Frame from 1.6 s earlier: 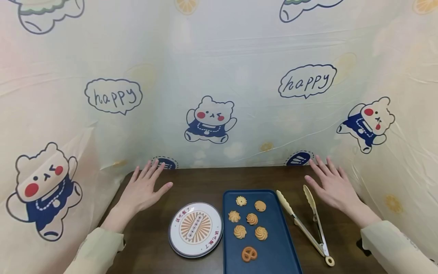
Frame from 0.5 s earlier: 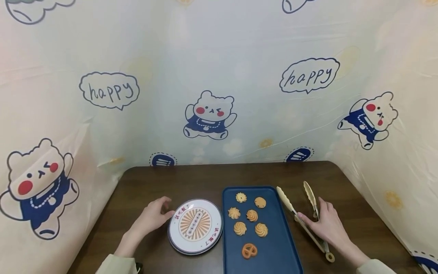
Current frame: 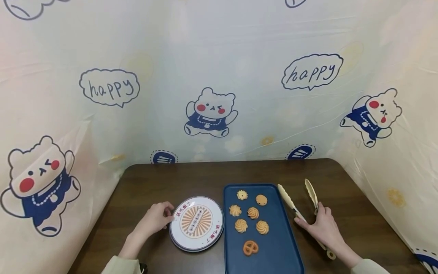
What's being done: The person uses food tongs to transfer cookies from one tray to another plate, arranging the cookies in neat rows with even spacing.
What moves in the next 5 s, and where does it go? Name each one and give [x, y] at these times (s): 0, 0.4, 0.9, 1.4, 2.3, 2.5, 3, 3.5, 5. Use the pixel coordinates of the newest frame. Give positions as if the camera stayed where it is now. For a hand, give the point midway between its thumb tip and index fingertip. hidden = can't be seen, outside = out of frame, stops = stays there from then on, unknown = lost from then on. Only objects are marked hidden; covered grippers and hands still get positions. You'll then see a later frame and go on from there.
metal tongs with cream tips: [309, 216] [308, 217] [309, 214] [304, 210] [287, 211] [287, 212] [285, 207] [263, 204] [217, 209]
round golden cookie: [261, 200] [261, 200] [261, 200] [261, 200] [261, 200] [261, 199] [259, 195] [236, 195] [193, 206]
right hand: [303, 211] [302, 212] [302, 209] [295, 203] [279, 211] [280, 211] [277, 207] [254, 205] [209, 210]

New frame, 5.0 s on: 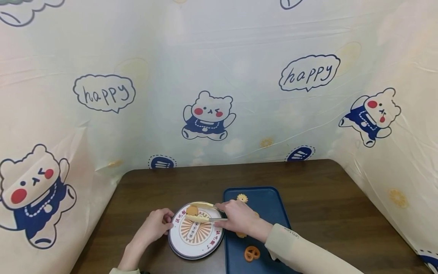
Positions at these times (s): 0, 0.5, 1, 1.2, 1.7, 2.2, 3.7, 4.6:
metal tongs with cream tips: [217, 214] [215, 215] [228, 206] [242, 199] [267, 200] [269, 203] [248, 202] [230, 209]
pale cookie with center hole: [242, 198] [242, 198] [242, 198] [242, 198] [242, 198] [242, 198] [221, 201] [206, 210]
right hand: [208, 216] [207, 217] [219, 208] [232, 202] [258, 200] [261, 203] [241, 204] [224, 211]

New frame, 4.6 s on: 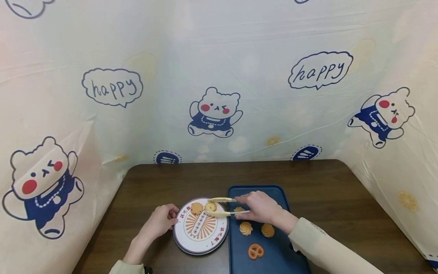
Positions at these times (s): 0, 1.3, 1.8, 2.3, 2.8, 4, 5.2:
metal tongs with cream tips: [235, 206] [239, 203] [258, 199] [280, 207] [287, 212] [285, 214] [251, 204]
darker swirl cookie: [259, 216] [259, 216] [259, 216] [259, 216] [259, 216] [257, 213] [225, 206]
right hand: [229, 209] [233, 203] [252, 199] [273, 207] [281, 213] [279, 214] [244, 205]

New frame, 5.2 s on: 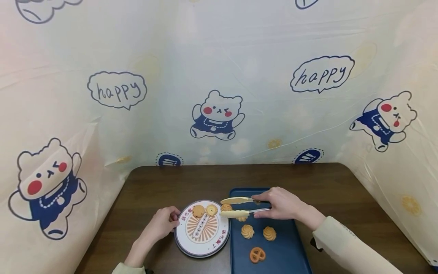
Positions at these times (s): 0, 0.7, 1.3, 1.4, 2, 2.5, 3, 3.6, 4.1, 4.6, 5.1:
metal tongs with cream tips: [253, 206] [228, 216] [215, 219] [214, 219] [212, 219] [211, 220] [214, 217] [252, 206] [275, 218] [293, 233] [301, 239]
darker swirl cookie: [227, 209] [203, 220] [192, 224] [190, 224] stops
right hand: [246, 207] [220, 217] [208, 221] [207, 221] [205, 222] [204, 223] [208, 218] [245, 208] [270, 220] [290, 235] [297, 241]

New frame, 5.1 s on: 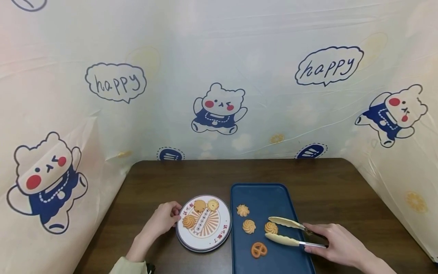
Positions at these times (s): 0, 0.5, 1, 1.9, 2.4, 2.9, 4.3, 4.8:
metal tongs with cream tips: [302, 236] [302, 235] [302, 234] [293, 220] [271, 210] [246, 207] [231, 214] [231, 214]
golden swirl cookie: [271, 228] [271, 228] [271, 227] [262, 217] [241, 209] [220, 209] [206, 217] [206, 219]
right hand: [299, 237] [298, 237] [299, 236] [289, 222] [265, 211] [241, 209] [225, 216] [225, 215]

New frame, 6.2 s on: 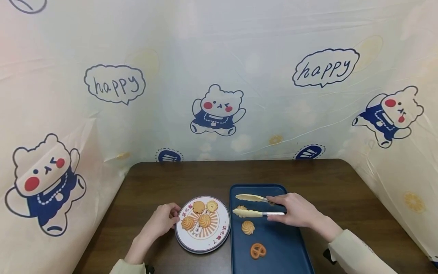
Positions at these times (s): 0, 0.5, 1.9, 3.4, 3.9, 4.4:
metal tongs with cream tips: [266, 207] [271, 211] [269, 212] [255, 206] [250, 210] [248, 212]
flower-shaped cookie: [242, 211] [242, 211] [241, 210] [226, 206] [222, 212] [221, 214]
right hand: [261, 209] [267, 212] [265, 213] [250, 208] [245, 212] [243, 213]

